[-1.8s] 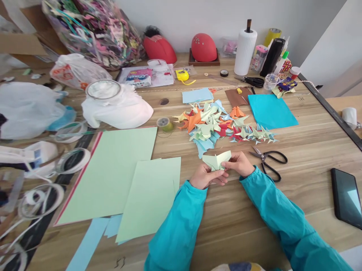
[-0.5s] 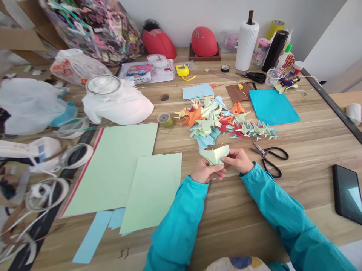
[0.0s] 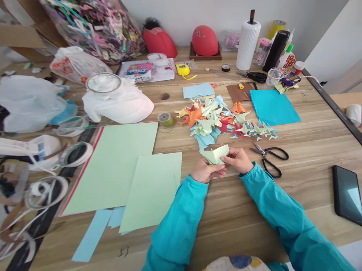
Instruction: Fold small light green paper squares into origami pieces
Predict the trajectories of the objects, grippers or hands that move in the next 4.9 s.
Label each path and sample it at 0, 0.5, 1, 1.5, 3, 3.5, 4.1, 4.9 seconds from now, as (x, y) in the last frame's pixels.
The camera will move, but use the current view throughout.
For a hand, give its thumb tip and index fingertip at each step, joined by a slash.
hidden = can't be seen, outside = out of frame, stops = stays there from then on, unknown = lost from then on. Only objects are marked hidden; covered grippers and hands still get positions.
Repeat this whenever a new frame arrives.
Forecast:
light green origami paper: (215, 154) (216, 155) (214, 153) (215, 152) (214, 153) (217, 149) (219, 148) (216, 151)
left hand: (227, 166)/(225, 164) (228, 166)/(225, 165) (226, 165)/(224, 164) (223, 159)/(224, 161) (225, 162)/(224, 161) (225, 160)/(225, 162) (225, 162)/(224, 163) (223, 156)/(224, 159)

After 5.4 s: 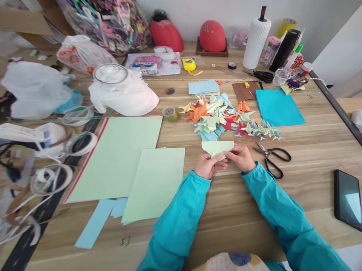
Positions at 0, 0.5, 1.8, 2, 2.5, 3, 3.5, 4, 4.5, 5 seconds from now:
light green origami paper: (218, 148) (219, 148) (225, 147) stops
left hand: (226, 154)/(225, 155) (227, 155)/(226, 158) (230, 160)/(228, 163) (231, 160)/(228, 163) (229, 161)/(229, 165) (230, 164)/(230, 169) (228, 161)/(228, 165) stops
right hand: (224, 153)/(224, 157) (224, 152)/(223, 154) (224, 154)/(226, 163) (224, 155)/(226, 164) (225, 155)/(234, 168) stops

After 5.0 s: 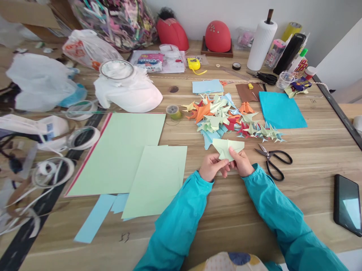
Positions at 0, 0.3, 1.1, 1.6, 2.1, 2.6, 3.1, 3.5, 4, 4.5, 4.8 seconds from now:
left hand: (230, 160)/(230, 165) (231, 160)/(229, 164) (223, 153)/(223, 162) (224, 152)/(225, 165) (225, 152)/(222, 162) (210, 146)/(215, 161) (223, 151)/(221, 159) (225, 152)/(220, 163) stops
right hand: (230, 148)/(233, 167) (227, 150)/(230, 166) (223, 157)/(228, 168) (220, 166)/(224, 171) (219, 166)/(220, 168) (219, 165)/(219, 168) (228, 150)/(228, 162) (229, 148)/(232, 163) (223, 155)/(226, 165) (223, 154)/(228, 165) (228, 148)/(229, 159)

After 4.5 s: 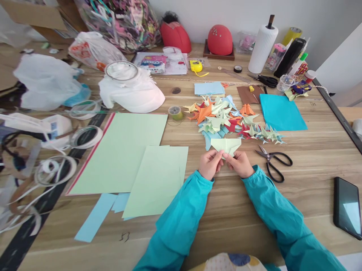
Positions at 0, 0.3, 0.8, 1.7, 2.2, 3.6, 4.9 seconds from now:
light green origami paper: (226, 146) (226, 147) (227, 146) (226, 146) (224, 162) (224, 165) (223, 156)
left hand: (224, 151)/(221, 163) (224, 152)/(222, 163) (229, 157)/(227, 163) (218, 151)/(220, 149) (227, 155)/(226, 150) (225, 153)/(224, 155) (219, 149)/(218, 147)
right hand: (224, 155)/(228, 166) (229, 149)/(229, 160) (230, 149)/(230, 160) (241, 145)/(234, 155) (228, 152)/(228, 152) (226, 156)/(225, 156) (230, 151)/(228, 144)

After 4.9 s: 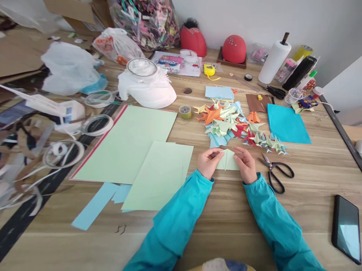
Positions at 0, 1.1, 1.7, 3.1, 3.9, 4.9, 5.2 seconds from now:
left hand: (224, 153)/(223, 151) (228, 158)/(229, 151) (229, 159)/(228, 154) (231, 159)/(231, 154) (230, 158)/(229, 155) (231, 157)/(224, 158) (230, 157)/(225, 157)
right hand: (234, 156)/(233, 148) (233, 158)/(234, 153) (232, 159)/(233, 155) (233, 158)/(234, 155) (232, 157)/(233, 158) (233, 155)/(235, 156) (233, 155)/(234, 154)

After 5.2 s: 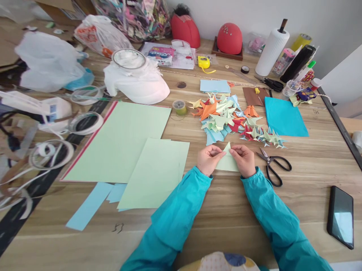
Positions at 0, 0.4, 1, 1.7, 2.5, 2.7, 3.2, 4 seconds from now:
left hand: (227, 152)/(222, 153) (222, 146)/(223, 149) (227, 152)/(226, 149) (229, 154)/(225, 155) (228, 153)/(223, 156) (229, 153)/(225, 154) (231, 156)/(222, 161) (227, 150)/(225, 159)

